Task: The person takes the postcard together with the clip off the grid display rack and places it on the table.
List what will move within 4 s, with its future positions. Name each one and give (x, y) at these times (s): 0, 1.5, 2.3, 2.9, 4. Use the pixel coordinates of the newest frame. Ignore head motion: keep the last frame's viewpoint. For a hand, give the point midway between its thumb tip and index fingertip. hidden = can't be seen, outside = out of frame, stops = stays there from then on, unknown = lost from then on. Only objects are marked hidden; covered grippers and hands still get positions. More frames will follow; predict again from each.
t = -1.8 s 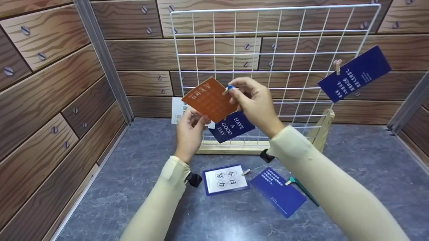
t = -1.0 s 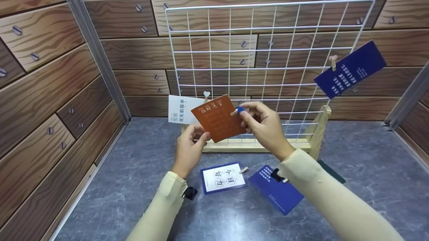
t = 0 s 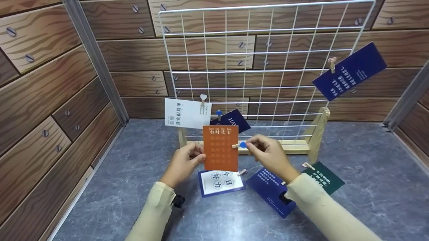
orange postcard with blue clip: (221, 148) (211, 204) (208, 198) stops
left hand: (212, 157) (212, 184) (209, 175) (205, 159) (198, 141)
right hand: (251, 148) (281, 156) (283, 157) (284, 156) (280, 154)

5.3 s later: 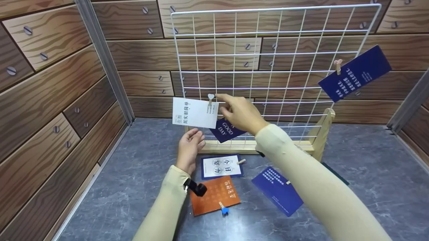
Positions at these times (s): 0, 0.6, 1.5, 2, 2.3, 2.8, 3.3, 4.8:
white postcard with white heart clip: (195, 113) (195, 113) (195, 113) (194, 110) (195, 110) (201, 113) (213, 117) (240, 141)
left hand: (206, 134) (209, 133) (209, 131) (208, 128) (209, 128) (211, 130) (219, 135) (234, 157)
right hand: (224, 106) (217, 103) (216, 102) (219, 100) (223, 103) (233, 110) (249, 120) (278, 150)

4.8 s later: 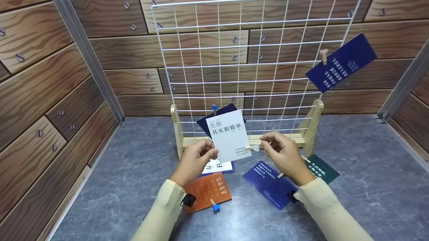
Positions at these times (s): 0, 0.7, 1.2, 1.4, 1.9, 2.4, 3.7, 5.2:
white postcard with white heart clip: (229, 137) (243, 162) (245, 178) (247, 184) (249, 196) (250, 201) stops
left hand: (223, 153) (232, 172) (235, 181) (236, 184) (239, 195) (240, 198) (212, 146) (200, 140)

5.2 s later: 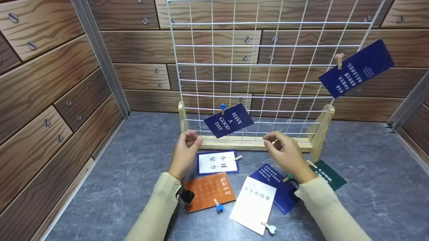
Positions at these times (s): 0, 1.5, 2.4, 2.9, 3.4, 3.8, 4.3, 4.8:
navy "HAVE A GOOD DAY" postcard with blue clip: (229, 120) (225, 122) (224, 124) (223, 124) (222, 122) stops
left hand: (206, 138) (215, 132) (216, 131) (215, 130) (212, 127) (211, 126) stops
right hand: (268, 144) (231, 109) (228, 110) (227, 111) (226, 111) (227, 112) stops

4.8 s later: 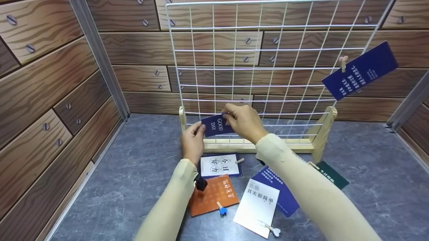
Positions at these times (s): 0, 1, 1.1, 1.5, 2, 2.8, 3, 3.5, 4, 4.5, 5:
navy "HAVE A GOOD DAY" postcard with blue clip: (222, 124) (223, 126) (224, 126) (226, 131) (236, 143) (251, 165) (254, 170) (255, 180) stops
left hand: (211, 127) (211, 129) (212, 129) (215, 133) (224, 140) (237, 158) (239, 164) (240, 176) (239, 181) (237, 166) (237, 163)
right hand: (229, 118) (232, 121) (233, 121) (237, 127) (247, 133) (260, 147) (260, 152) (265, 155) (276, 156) (279, 155) (282, 155)

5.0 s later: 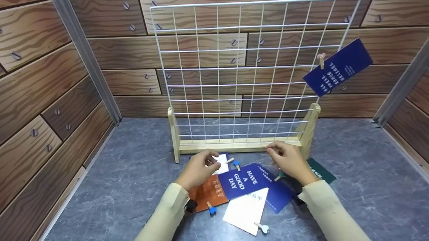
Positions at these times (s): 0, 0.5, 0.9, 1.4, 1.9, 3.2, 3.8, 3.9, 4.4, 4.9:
left hand: (226, 162) (226, 160) (227, 162) (229, 162) (232, 162) (246, 159) (259, 149) (260, 147) (270, 133) (285, 122)
right hand: (271, 152) (272, 151) (273, 151) (275, 149) (279, 144) (292, 130) (301, 114) (305, 108) (321, 76) (325, 63)

